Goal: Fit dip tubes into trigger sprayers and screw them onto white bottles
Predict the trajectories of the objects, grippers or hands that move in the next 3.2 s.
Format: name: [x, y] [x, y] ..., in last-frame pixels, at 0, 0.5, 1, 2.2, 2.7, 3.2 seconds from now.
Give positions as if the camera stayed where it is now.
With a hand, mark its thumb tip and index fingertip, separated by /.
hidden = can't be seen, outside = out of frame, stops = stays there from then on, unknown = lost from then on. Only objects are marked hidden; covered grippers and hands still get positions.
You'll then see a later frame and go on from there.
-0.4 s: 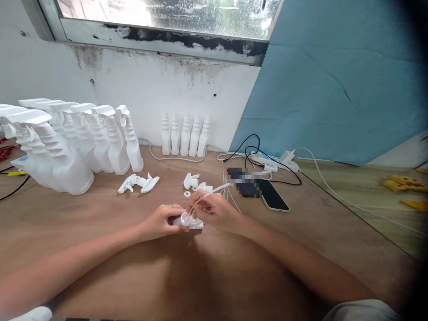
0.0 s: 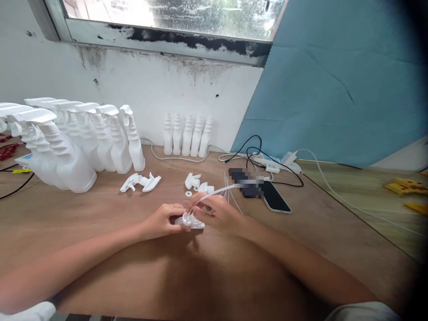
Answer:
white trigger sprayer: [191, 221] [191, 221] [190, 222] [195, 223] [244, 165] outside
translucent dip tube: [215, 192] [210, 191] [208, 195] [199, 174] [277, 118] [309, 115]
white plastic bottle: [168, 136] [168, 136] [168, 136] [168, 134] [179, 135] [188, 186]
left hand: [189, 230]/[192, 222] [190, 230]/[192, 222] [190, 229]/[188, 224] [173, 141]/[161, 131] [174, 148]/[171, 136] [182, 199]/[182, 184]
right hand: [196, 210]/[191, 210] [196, 209]/[192, 212] [187, 213]/[191, 220] [193, 231]/[195, 199] [256, 164]/[246, 138] [404, 101]/outside

